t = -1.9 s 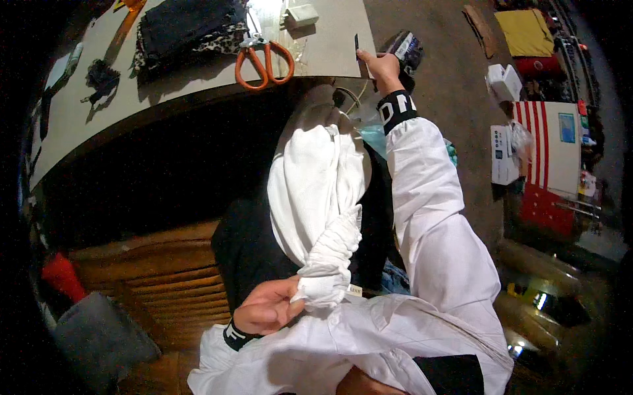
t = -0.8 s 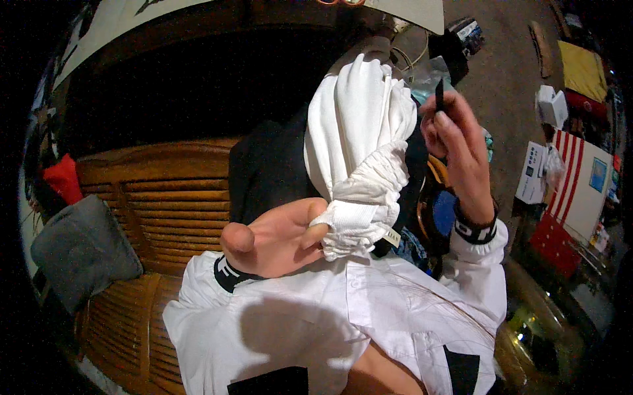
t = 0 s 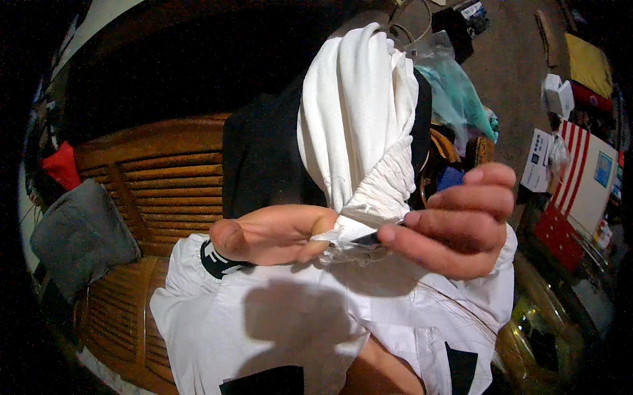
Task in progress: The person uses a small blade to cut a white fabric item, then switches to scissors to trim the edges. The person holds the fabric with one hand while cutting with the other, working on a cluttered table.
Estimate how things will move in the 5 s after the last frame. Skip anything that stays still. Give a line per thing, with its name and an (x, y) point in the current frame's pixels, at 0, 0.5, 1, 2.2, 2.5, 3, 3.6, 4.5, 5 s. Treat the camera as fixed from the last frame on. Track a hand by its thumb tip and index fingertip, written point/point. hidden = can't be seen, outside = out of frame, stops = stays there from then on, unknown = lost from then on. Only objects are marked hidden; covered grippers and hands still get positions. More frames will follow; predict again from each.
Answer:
white fabric garment: (358, 138) (351, 136) (351, 135) (353, 136) (357, 136) (364, 126) (372, 110) (417, 109) (417, 99)
small black blade: (386, 234) (385, 231) (387, 230) (403, 222) (410, 221) (382, 198) (301, 289) (434, 184) (422, 172)
left hand: (202, 218)/(300, 261) (223, 227)/(309, 261) (222, 232)/(308, 258) (221, 230)/(305, 267) (216, 229)/(308, 266) (261, 241)/(326, 255) (214, 182)/(312, 213) (332, 157)/(364, 219) (348, 146)/(372, 220)
right hand: (392, 237)/(387, 239) (374, 231)/(373, 246) (361, 231)/(382, 235) (400, 235)/(385, 235) (391, 222)/(392, 239) (391, 238)/(387, 220) (397, 228)/(391, 221) (426, 196)/(423, 196) (430, 186)/(420, 181)

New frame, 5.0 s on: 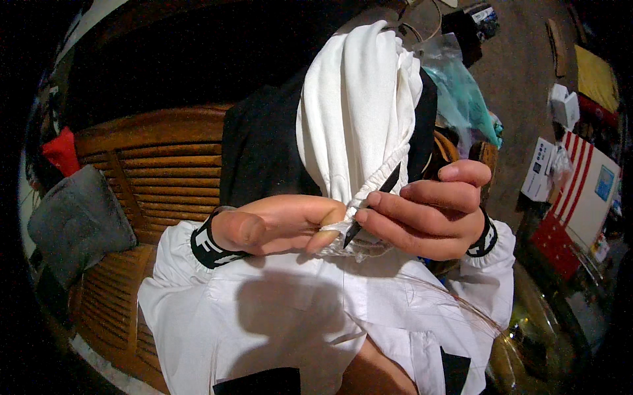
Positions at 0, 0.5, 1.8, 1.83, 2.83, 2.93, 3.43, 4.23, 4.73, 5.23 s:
white fabric garment: (359, 133) (358, 133) (391, 134) (392, 136) (395, 153) (397, 152) (395, 145) (389, 143) (377, 131) (366, 116)
small black blade: (372, 204) (368, 199) (386, 266) (386, 265) (376, 271) (373, 267) (371, 262) (363, 261) (409, 221) (420, 197)
left hand: (250, 211)/(319, 249) (243, 233)/(327, 253) (229, 287)/(347, 281) (229, 289)/(348, 281) (191, 282)/(350, 295) (199, 282)/(354, 290) (233, 281)/(356, 277) (266, 291)/(348, 277) (317, 278)/(338, 255) (331, 277)/(306, 254)
right hand: (383, 217)/(366, 216) (387, 209)/(375, 207) (379, 283)/(393, 256) (379, 281)/(393, 255) (378, 277)/(384, 264) (378, 275)/(386, 262) (379, 271)/(383, 258) (375, 270)/(377, 257) (411, 233)/(409, 214) (376, 234)/(372, 225)

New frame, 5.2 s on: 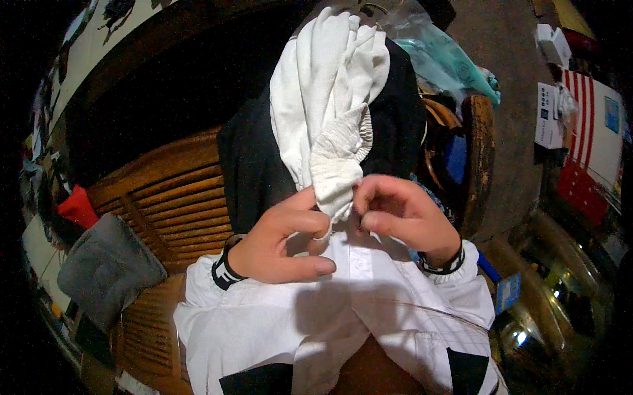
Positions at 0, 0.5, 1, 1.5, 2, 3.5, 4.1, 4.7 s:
white fabric garment: (327, 109) (326, 96) (330, 89) (333, 85) (330, 82) (324, 88) (336, 89) (335, 89)
small black blade: (397, 172) (401, 145) (388, 127) (375, 111) (350, 110) (348, 121) (332, 108) (332, 146)
left hand: (329, 267)/(303, 249) (309, 208)/(293, 216) (295, 173)/(300, 192) (310, 154)/(303, 139) (307, 141)/(297, 128) (309, 149)/(303, 143) (281, 168)/(284, 165) (287, 173)/(284, 174)
right hand: (364, 217)/(360, 210) (414, 145)/(382, 149) (426, 119)/(397, 125) (382, 111)/(361, 123) (362, 104)/(338, 110) (357, 114)/(332, 116) (344, 101)/(318, 110) (337, 140)/(328, 151)

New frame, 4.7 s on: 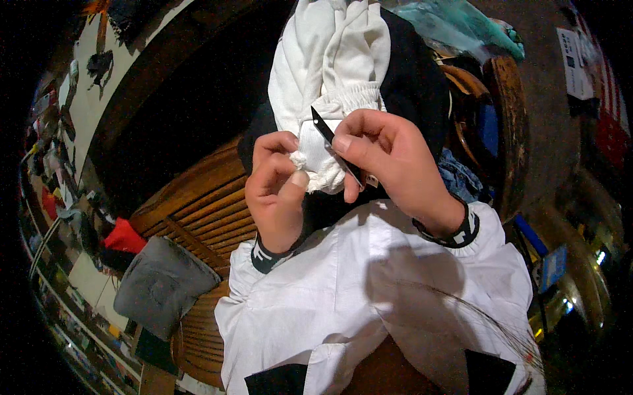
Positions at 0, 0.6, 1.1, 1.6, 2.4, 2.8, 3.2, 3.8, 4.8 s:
white fabric garment: (329, 84) (325, 85) (324, 87) (326, 87) (324, 86) (327, 80) (331, 63) (335, 63) (336, 61)
small black blade: (335, 146) (331, 157) (323, 159) (329, 146) (329, 143) (339, 133) (341, 130) (317, 142) (309, 142)
left hand: (301, 177)/(299, 177) (302, 165)/(292, 153) (301, 161)/(293, 153) (301, 168)/(293, 155) (302, 145)/(293, 133) (310, 137)/(299, 126) (313, 133)/(304, 121) (301, 147)/(292, 139) (300, 146)/(291, 135)
right hand: (337, 140)/(334, 150) (334, 158)/(329, 157) (326, 163)/(327, 160) (333, 149)/(333, 144) (331, 147)/(332, 143) (341, 133)/(338, 134) (345, 129)/(341, 133) (329, 153)/(339, 139) (318, 150)/(328, 136)

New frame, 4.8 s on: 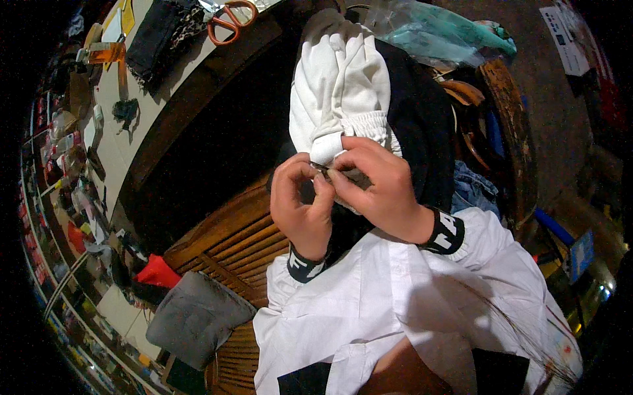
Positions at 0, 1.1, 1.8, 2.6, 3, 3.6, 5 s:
small black blade: (327, 171) (328, 155) (326, 168) (330, 174) (332, 169) (333, 149) (343, 141)
left hand: (321, 175)/(312, 167) (305, 166)/(305, 156) (304, 171)/(302, 167) (300, 183)/(303, 180) (313, 190)/(318, 189) (316, 189)/(314, 178) (327, 164)/(315, 157)
right hand: (336, 176)/(342, 164) (333, 159)/(336, 152) (337, 172)/(338, 163) (332, 177)/(333, 174) (327, 164)/(327, 169) (335, 144)/(332, 149) (351, 131)/(340, 144)

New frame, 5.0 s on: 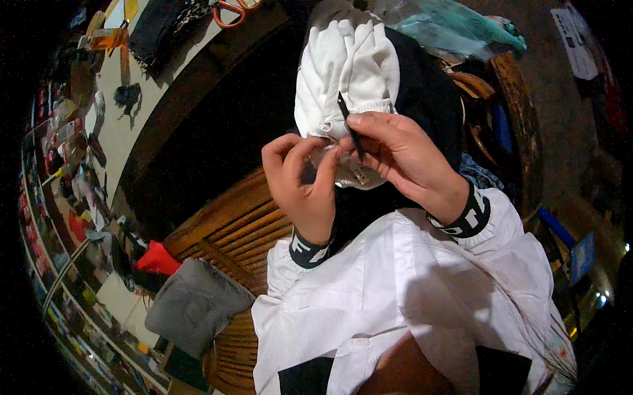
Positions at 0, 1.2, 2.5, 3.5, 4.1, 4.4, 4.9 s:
small black blade: (350, 126) (353, 126) (332, 143) (334, 139) (329, 141) stops
left hand: (332, 150)/(320, 143) (329, 141)/(318, 132) (316, 150)/(317, 147) (312, 139)/(311, 135) (313, 143)/(313, 141) (314, 145)/(314, 142) (309, 147)/(314, 144)
right hand: (359, 116)/(347, 130) (358, 118)/(346, 127) (344, 148)/(349, 145) (339, 146)/(348, 139) (340, 145)/(344, 139) (340, 147)/(340, 135) (337, 148)/(336, 137)

